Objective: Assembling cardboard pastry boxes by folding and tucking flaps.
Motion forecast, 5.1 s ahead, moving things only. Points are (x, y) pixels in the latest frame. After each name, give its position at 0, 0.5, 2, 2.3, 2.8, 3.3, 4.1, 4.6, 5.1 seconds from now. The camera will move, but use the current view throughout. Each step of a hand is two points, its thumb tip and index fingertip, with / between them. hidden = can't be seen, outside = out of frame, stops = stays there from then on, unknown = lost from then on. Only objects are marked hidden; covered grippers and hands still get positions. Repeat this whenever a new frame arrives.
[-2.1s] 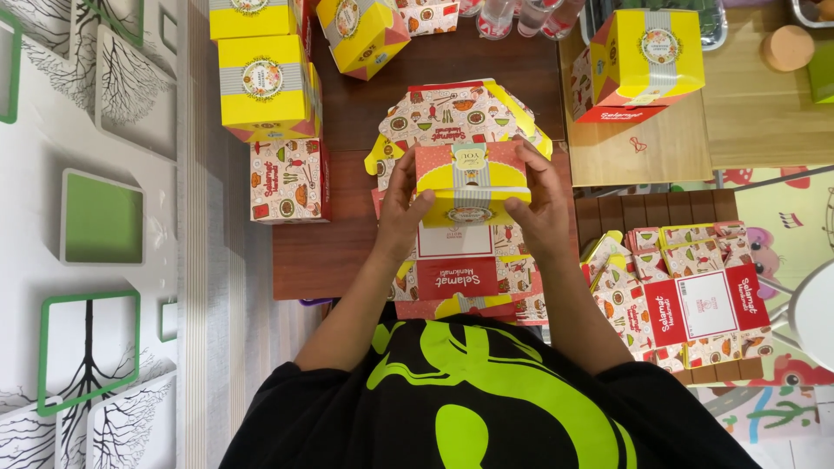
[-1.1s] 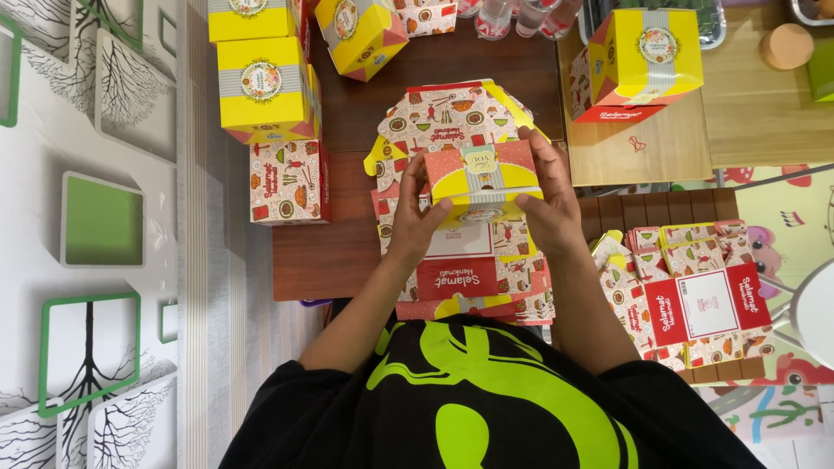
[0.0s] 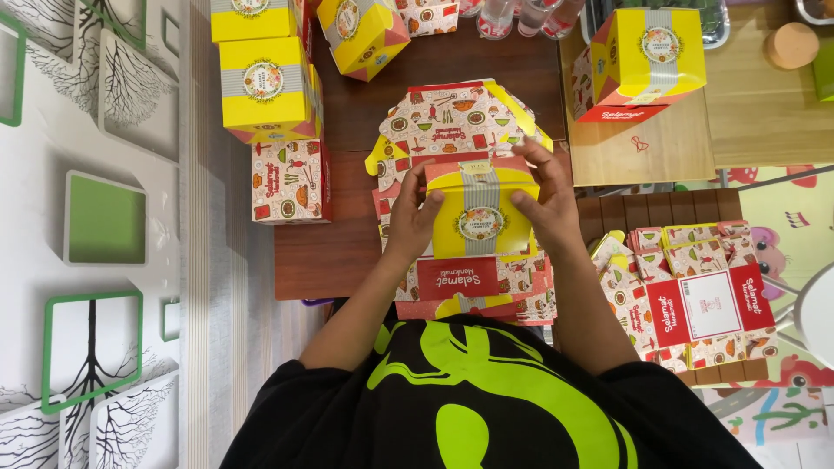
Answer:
yellow pastry box with grey stripe: (480, 208) (475, 190) (466, 184) (469, 186) (462, 160) (479, 188) (435, 166) (463, 172) (443, 179)
left hand: (445, 191)/(435, 162) (449, 207)/(425, 161) (398, 218)/(413, 154) (431, 227)/(413, 151) (458, 202)/(402, 173) (448, 263)/(430, 145) (418, 211)/(369, 130) (428, 201)/(411, 152) (388, 166)/(428, 154)
right hand: (512, 193)/(522, 149) (532, 170)/(530, 174) (495, 217)/(523, 149) (489, 223)/(512, 159) (463, 240)/(543, 139) (467, 251)/(543, 138) (502, 188)/(496, 171) (498, 192)/(508, 167) (463, 221)/(499, 158)

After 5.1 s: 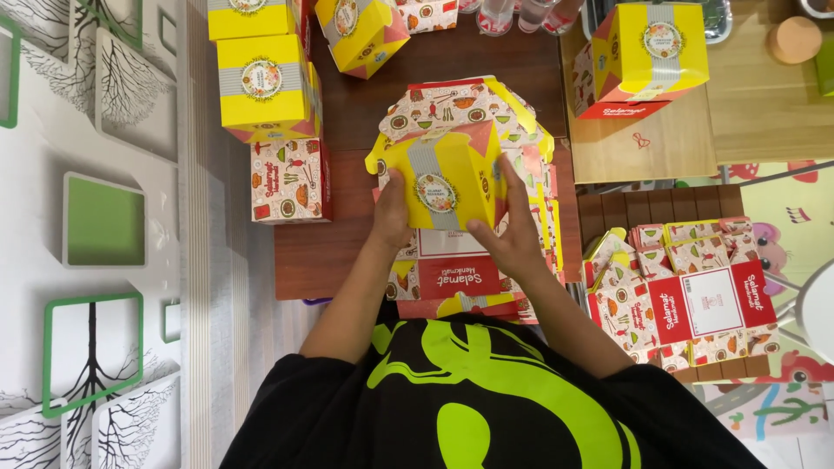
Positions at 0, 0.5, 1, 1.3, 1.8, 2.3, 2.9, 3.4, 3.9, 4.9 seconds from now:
yellow pastry box with grey stripe: (444, 177) (583, 101) (690, 35) (686, 33) (686, 38) (687, 47) (680, 53) (696, 51) (701, 38) (679, 37)
yellow pastry box with grey stripe: (652, 51) (652, 51) (652, 51) (652, 51) (652, 51) (664, 81) (672, 86) (694, 76) (690, 63) (683, 72)
red and white food-print box: (605, 102) (605, 102) (605, 102) (605, 102) (605, 102) (613, 115) (616, 119) (619, 111) (613, 85) (643, 111)
left hand: (389, 163)/(429, 152) (437, 173)/(427, 146) (463, 207)/(451, 173) (462, 208)/(451, 173) (462, 208)/(452, 173) (463, 207)/(451, 172) (599, 154)/(581, 134) (685, 153)/(648, 107) (650, 122)/(609, 91) (623, 92)/(586, 50)
right hand: (465, 219)/(501, 156) (619, 130)/(637, 108) (734, 38)/(717, 53) (732, 35)/(712, 52) (744, 72)/(722, 59) (717, 111)/(680, 105) (718, 83)/(686, 83) (715, 73)/(695, 82) (704, 95)/(688, 87) (690, 92)/(686, 101)

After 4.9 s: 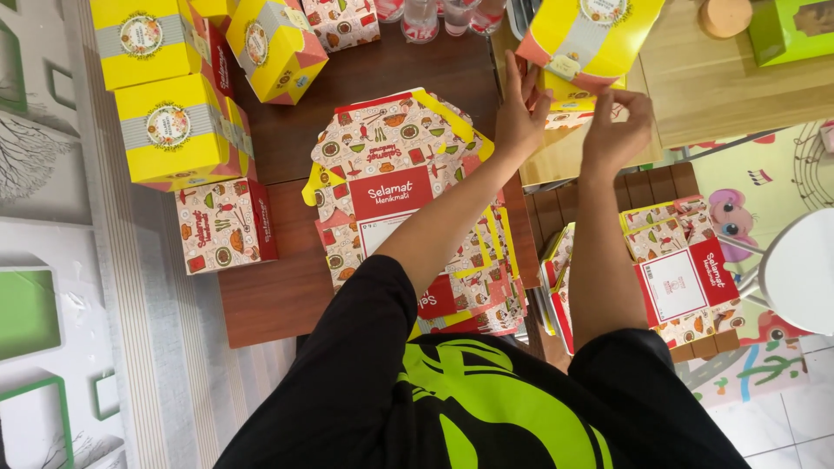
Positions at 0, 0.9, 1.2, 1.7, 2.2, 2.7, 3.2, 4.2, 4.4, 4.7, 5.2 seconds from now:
yellow pastry box with grey stripe: (589, 36) (605, 28) (609, 28) (603, 30) (587, 25) (582, 42) stops
yellow pastry box with grey stripe: (577, 89) (591, 73) (590, 78) (585, 83) (573, 75) (571, 89) stops
red and white food-print box: (563, 117) (553, 114) (558, 113) (551, 113) (542, 105) (527, 116) stops
food-print box blank with grey inside: (395, 208) (395, 208) (395, 208) (395, 208) (395, 208) (395, 208) (393, 230) (379, 238) (377, 264) (391, 215) (398, 201)
left hand: (550, 93)/(508, 53) (546, 47)/(553, 13) (562, 74)/(560, 35) (539, 86)/(543, 72) (527, 81)/(527, 70) (385, 201)/(383, 171) (363, 260)/(318, 229) (333, 274)/(377, 213) (392, 305)/(397, 228) (444, 233)/(442, 183) (441, 222)/(424, 177)
right hand: (612, 89)/(609, 98) (666, 60)/(654, 42) (658, 63)/(648, 57) (634, 84)/(602, 85) (610, 81)/(589, 80) (523, 170)/(532, 145) (413, 236)/(417, 200) (366, 288)/(381, 205) (375, 323)/(384, 215) (441, 230)/(418, 156) (498, 182)/(462, 157)

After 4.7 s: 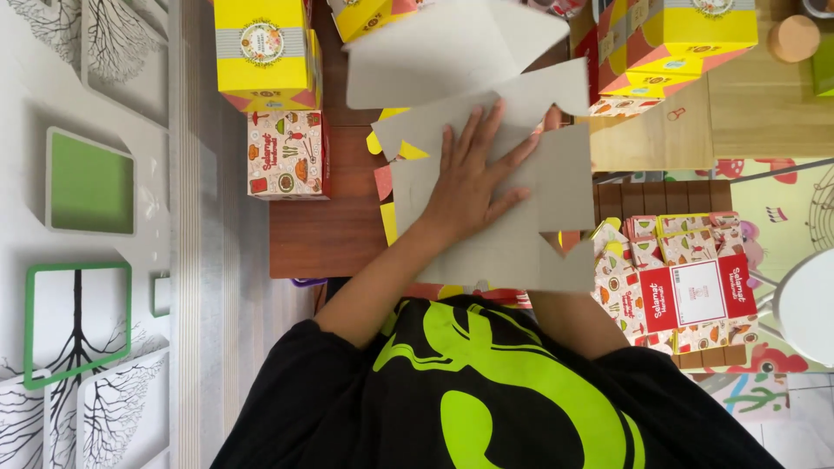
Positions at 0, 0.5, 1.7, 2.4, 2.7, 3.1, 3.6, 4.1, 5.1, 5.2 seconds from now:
food-print box blank with grey inside: (482, 163) (461, 165) (445, 151) (444, 153) (447, 155) (452, 160) (450, 161) (449, 163) (457, 181) (460, 179)
left hand: (531, 188)/(539, 138) (504, 189)/(493, 144) (477, 163)/(482, 134) (483, 168)/(487, 135) (491, 183)/(492, 148) (488, 190)/(493, 155) (484, 193)/(474, 134) (490, 197)/(482, 143) (483, 207)/(492, 189) (463, 193)/(470, 176)
right hand: (548, 175)/(529, 105) (568, 159)/(533, 132) (459, 211)/(459, 182) (468, 198)/(463, 175) (489, 205)/(480, 201) (489, 158)/(519, 129) (472, 173)/(487, 137) (499, 123)/(507, 99) (481, 131)/(489, 106) (478, 133)/(487, 107)

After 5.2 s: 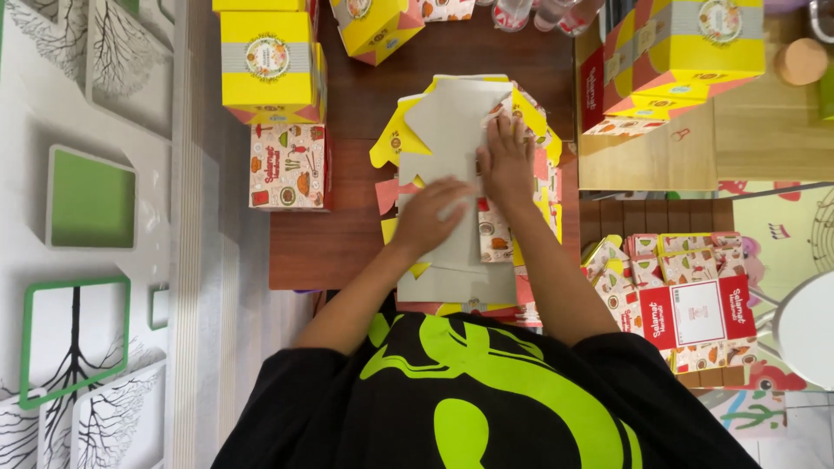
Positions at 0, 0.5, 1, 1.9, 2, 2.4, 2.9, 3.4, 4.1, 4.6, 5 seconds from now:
yellow pastry box with grey stripe: (377, 25) (377, 25) (377, 25) (377, 25) (377, 25) (377, 25) (377, 25) (377, 25) (375, 12) outside hidden
left hand: (464, 208)/(471, 191) (407, 168)/(403, 137) (503, 195)/(474, 145) (472, 145)/(454, 112) (481, 153)/(463, 117) (486, 159)/(474, 123) (494, 166)/(468, 121) (486, 168)/(459, 115) (345, 26)/(366, 46) outside outside
right hand: (481, 146)/(491, 120) (478, 146)/(492, 120) (476, 149)/(489, 122) (463, 159)/(487, 120) (473, 154)/(485, 121) (491, 148)/(483, 122) (488, 116)/(474, 77) (471, 126)/(468, 105) stops

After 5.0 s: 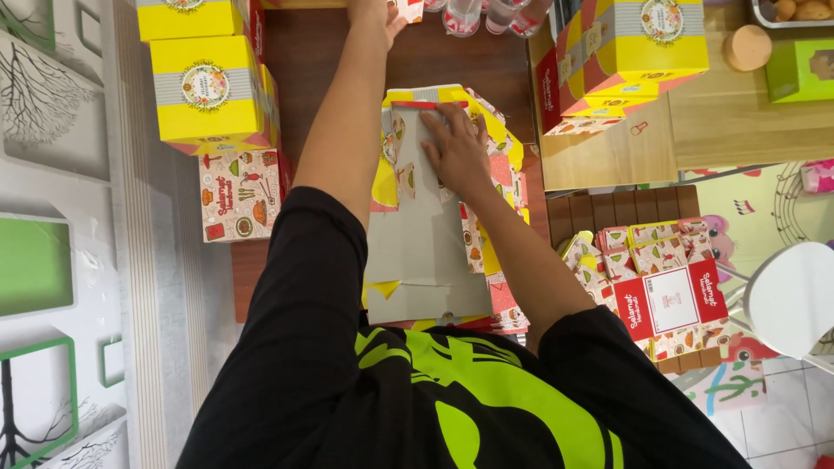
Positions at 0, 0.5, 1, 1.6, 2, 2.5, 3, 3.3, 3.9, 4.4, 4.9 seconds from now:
food-print box blank with grey inside: (426, 212) (429, 211) (429, 214) (421, 200) (433, 174) (439, 178) (421, 183) (426, 187) (425, 175) (425, 174) (420, 179)
left hand: outside (349, 143)/(337, 121) (378, 255)/(365, 229) (404, 229)/(405, 190) (342, 237)/(350, 212) (424, 266)/(403, 224) (366, 254)/(356, 225) (380, 259)/(371, 238) (425, 260)/(403, 209) (425, 207)/(415, 178) (432, 210)/(419, 203)
right hand: (424, 139)/(423, 115) (450, 129)/(460, 93) (477, 247)/(483, 213) (429, 237)/(423, 206) (450, 212)/(451, 183) (442, 257)/(468, 210) (492, 255)/(493, 272) (460, 275)/(471, 262) (446, 260)/(446, 252) (461, 254)/(458, 249) (492, 222)/(492, 224)

